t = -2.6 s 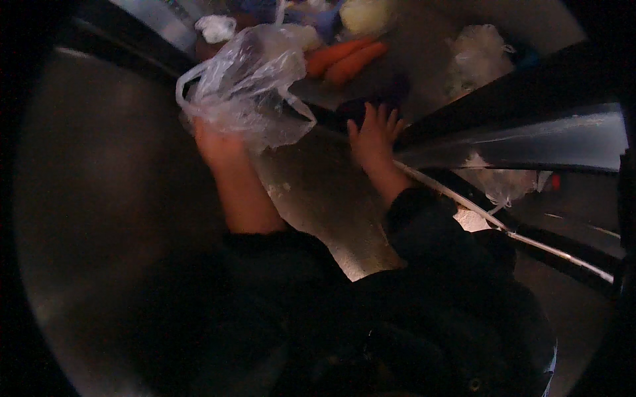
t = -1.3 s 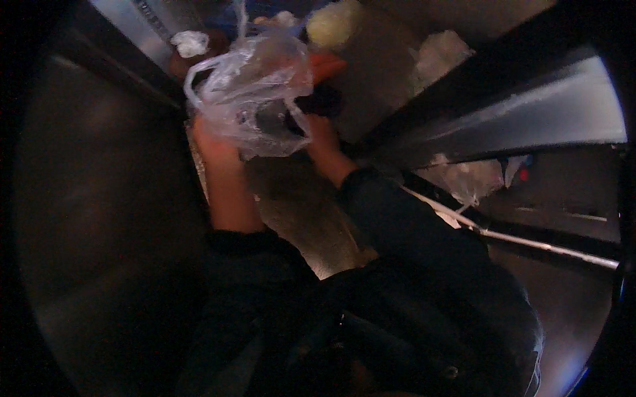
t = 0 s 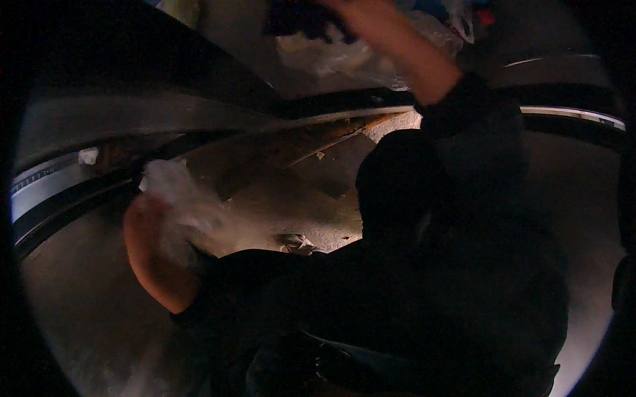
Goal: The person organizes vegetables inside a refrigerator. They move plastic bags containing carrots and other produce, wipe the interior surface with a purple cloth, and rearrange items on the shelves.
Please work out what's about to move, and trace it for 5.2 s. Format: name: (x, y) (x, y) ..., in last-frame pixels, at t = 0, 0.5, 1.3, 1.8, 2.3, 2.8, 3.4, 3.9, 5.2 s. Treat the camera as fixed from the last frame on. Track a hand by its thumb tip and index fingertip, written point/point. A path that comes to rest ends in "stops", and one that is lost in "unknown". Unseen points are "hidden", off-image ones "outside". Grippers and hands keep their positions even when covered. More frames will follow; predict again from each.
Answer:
purple cloth: (303, 18) (269, 72) (264, 81) (236, 53) outside (215, 17) outside (213, 20) (327, 44)
empty clear plastic bag: (184, 208) (259, 189) (316, 139) (320, 93) (252, 89) (256, 76) (284, 84) (273, 65) (300, 45)
left hand: (162, 192)/(170, 180) (244, 183)/(248, 175) (298, 177)/(310, 153) (274, 128)/(272, 90) (240, 104)/(232, 85) (262, 88)/(250, 79) (278, 70)/(265, 72) (282, 59)/(262, 68) (242, 77)/(224, 62)
right hand: outside (309, 91)/(286, 92) (285, 105)/(269, 99) (252, 70)/(248, 53) (240, 1)/outside (213, 48)/(199, 46) outside (214, 50)/(201, 44) (345, 79)/(333, 62)

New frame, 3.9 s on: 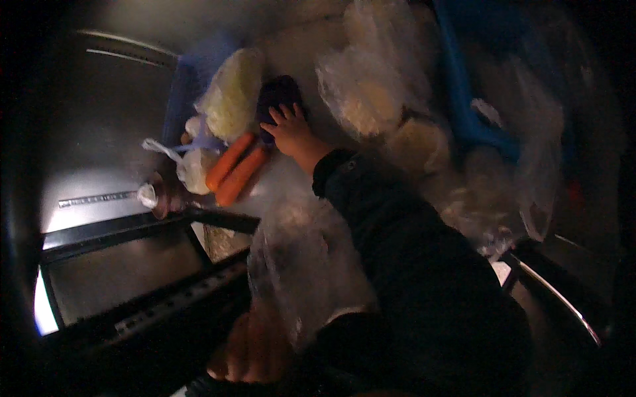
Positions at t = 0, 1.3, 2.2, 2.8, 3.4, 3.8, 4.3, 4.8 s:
purple cloth: (279, 101) (380, 177) (398, 220) stops
empty clear plastic bag: (303, 263) (323, 261) (378, 262) (298, 292) stops
clear bag of yellowish vegetable slices: (383, 114) (383, 114) (383, 114) (391, 119) (378, 140) (384, 141) (387, 191) (394, 212)
left hand: (300, 292)/(285, 294) (270, 298)/(255, 295) (344, 226)/(344, 196) (375, 169)/(331, 138) (301, 165)/(278, 125) (287, 186)/(280, 147) (402, 229)/(383, 182) (383, 242)/(378, 230)
right hand: (279, 134)/(267, 123) (391, 215)/(386, 192) (421, 195)/(437, 167) (449, 137)/(456, 116) (469, 52)/(433, 7) unknown

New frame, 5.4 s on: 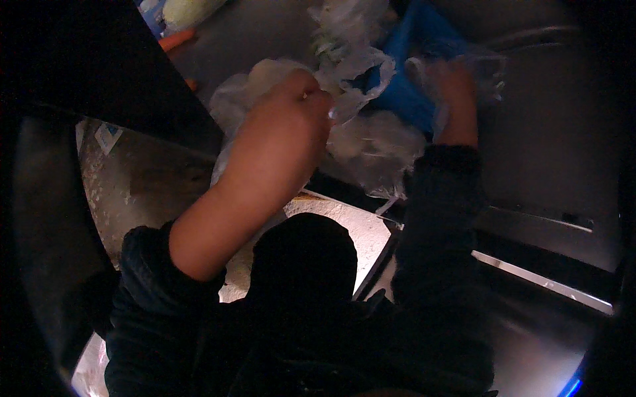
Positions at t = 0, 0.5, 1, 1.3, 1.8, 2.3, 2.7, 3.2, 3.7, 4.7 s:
clear bag of yellowish vegetable slices: (273, 84) (359, 75) (254, 80) (254, 80) (254, 80) (254, 80) (254, 80) (254, 80) (254, 80) (219, 116)
clear plastic bag with handles: (442, 84) (489, 70) (467, 124) (471, 111) (439, 119) (401, 122) (418, 128) (326, 210) (291, 218) (231, 211)
thick pale vegetable slice: hidden (458, 61) (383, 113) (377, 98) (404, 130) (398, 142) (484, 167) (535, 250) (411, 87) (320, 81)
left hand: (320, 123)/(324, 111) (342, 95)/(329, 36) (362, 60)/(406, 81) (357, 58)/(393, 70) (377, 94)/(388, 100) (358, 64)/(364, 61) (324, 76)/(323, 68) (237, 192)/(238, 196) (232, 215)/(224, 174) (222, 211)/(202, 199)
right hand: (441, 61)/(454, 57) (528, 53)/(508, 36) (523, 65)/(508, 40) (530, 212)/(538, 182) (430, 155)/(436, 125) (438, 164)/(400, 124) (501, 182)/(495, 150) (557, 201)/(545, 161) (446, 98)/(388, 66) (349, 83)/(291, 57)

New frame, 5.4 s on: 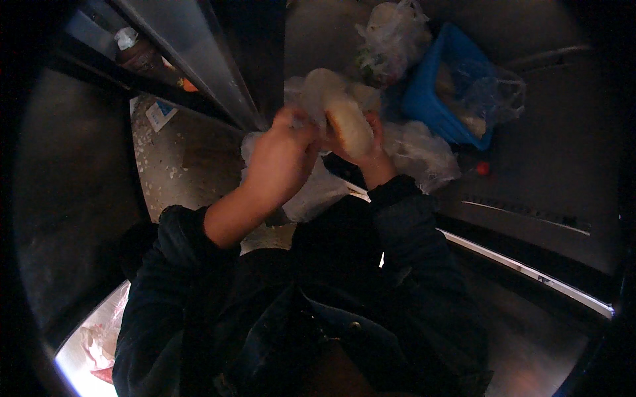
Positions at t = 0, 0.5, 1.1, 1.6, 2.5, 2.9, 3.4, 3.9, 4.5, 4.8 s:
clear bag of yellowish vegetable slices: (323, 94) (340, 111) (352, 107) (338, 86) (320, 103) (346, 116) (341, 94) (332, 107) (328, 99) (324, 98)
clear plastic bag with handles: (308, 189) (288, 199) (292, 185) (305, 176) (275, 163) (301, 187) (316, 174) (327, 162) (314, 162) (320, 164)
thick pale vegetable slice: (349, 126) (361, 118) (356, 111) hidden hidden hidden hidden hidden hidden hidden
left hand: (316, 139)/(313, 136) (331, 149)/(344, 110) (330, 121)/(325, 65) (343, 100)/(345, 105) (345, 141)/(345, 133) (334, 108)/(336, 84) (356, 104)/(353, 97) (336, 80)/(340, 85) (330, 88)/(332, 85) (343, 94)/(340, 99)
right hand: (376, 109)/(334, 100) (380, 99)/(365, 101) (438, 103)/(439, 92) (360, 113)/(366, 85) (346, 113)/(339, 103) (377, 101)/(372, 99) (365, 108)/(374, 97) (373, 115)/(377, 113) (383, 103)/(383, 104) (349, 100)/(348, 97)

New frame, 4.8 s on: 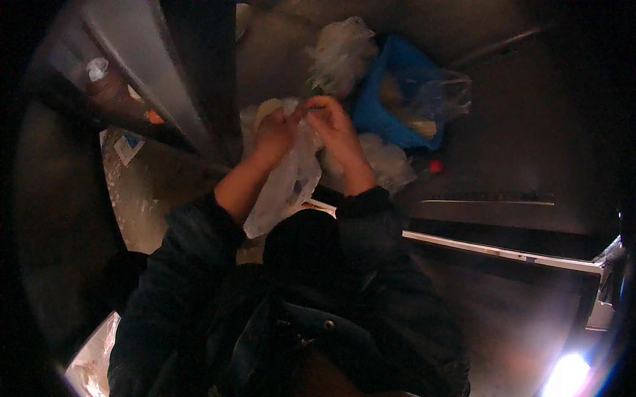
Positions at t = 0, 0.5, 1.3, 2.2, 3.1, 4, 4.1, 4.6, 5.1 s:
clear bag of yellowish vegetable slices: (283, 119) (274, 118) (283, 123) (299, 118) (444, 75) (399, 95) (399, 95) (399, 95) hidden
clear plastic bag with handles: (285, 184) (287, 192) (279, 193) (281, 185) (273, 203) (267, 207) (275, 207) (264, 207) (263, 209)
knotted clear bag of white slices: (380, 166) (380, 166) (380, 166) (380, 166) (380, 166) (380, 166) (380, 166) (359, 153) (393, 98)
left hand: (302, 114)/(299, 120) (297, 118)/(297, 110) (299, 131)/(298, 128) (285, 112)/(278, 117) (286, 158)/(288, 142) (287, 166)/(286, 148) (296, 167)/(296, 149) (287, 165)/(287, 147) (282, 163)/(280, 147)
right hand: (308, 119)/(307, 117) (304, 122)/(302, 121) (309, 130)/(309, 121) (314, 143)/(315, 136) (487, 71)/(480, 63) (397, 147)/(410, 136) (382, 172)/(395, 150) (416, 142)/(415, 135) (469, 107)/(472, 96)

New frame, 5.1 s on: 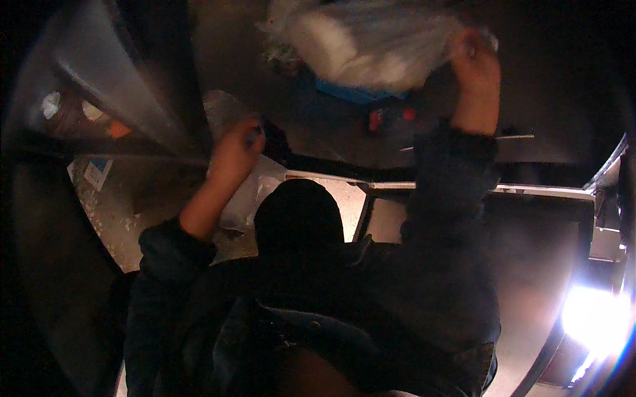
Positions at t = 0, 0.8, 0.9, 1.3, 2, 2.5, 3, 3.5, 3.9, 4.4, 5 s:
purple cloth: (274, 141) (274, 141) (274, 141) (274, 141) (261, 137) (251, 134) (327, 130) (352, 128) (281, 129) (366, 147) (305, 130)
empty clear plastic bag: (225, 114) (225, 114) (225, 114) (224, 136) (221, 147) (179, 168) (228, 181) (218, 179) (220, 179) (207, 187) (227, 186)
clear plastic bag with handles: (250, 191) (233, 201) (224, 211) (222, 215) (228, 211) (159, 200) (208, 203) (205, 202) (208, 198) (198, 204) (219, 198)
knotted clear bag of white slices: (368, 48) (371, 36) (375, 34) (381, 43) (381, 43) (381, 43) (381, 43) hidden hidden hidden hidden
left hand: (259, 139)/(254, 123) (230, 197)/(227, 183) (218, 187)/(215, 174) (213, 187)/(196, 168) (205, 156)/(240, 165) (143, 183)/(144, 165) (184, 205)/(195, 177) (173, 201)/(184, 173) (175, 198)/(186, 171) (166, 204)/(174, 172) (196, 204)/(204, 176)
right hand: (440, 50)/(441, 40) (383, 54)/(393, 43) (347, 54)/(358, 37) (252, 135)/(252, 108) (232, 200)/(223, 197) (260, 138)/(251, 125) (339, 137)/(335, 122) (340, 139)/(359, 125) (296, 124)/(295, 116) (380, 136)/(394, 124) (303, 142)/(307, 128)

